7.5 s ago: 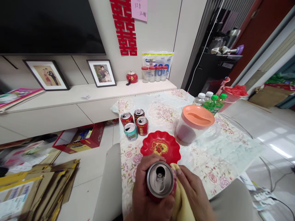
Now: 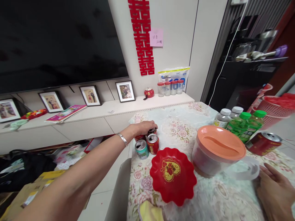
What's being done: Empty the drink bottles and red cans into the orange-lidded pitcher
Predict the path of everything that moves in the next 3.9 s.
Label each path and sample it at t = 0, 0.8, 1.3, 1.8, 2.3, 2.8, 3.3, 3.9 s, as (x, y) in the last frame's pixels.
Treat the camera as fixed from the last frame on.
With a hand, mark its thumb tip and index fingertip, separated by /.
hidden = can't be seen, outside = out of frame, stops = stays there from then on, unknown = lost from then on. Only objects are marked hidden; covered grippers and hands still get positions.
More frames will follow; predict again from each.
dark red drink can: (152, 131) (167, 149) (170, 164) (172, 163) (173, 163) stops
orange-lidded pitcher: (216, 152) (216, 152) (216, 152) (216, 150) (222, 156) (230, 176) (220, 177) (206, 178)
left hand: (146, 133)/(157, 131) (164, 155)/(169, 140) (172, 169)/(172, 154) (177, 168)/(170, 152) (176, 168)/(170, 152) (178, 170)/(171, 152) stops

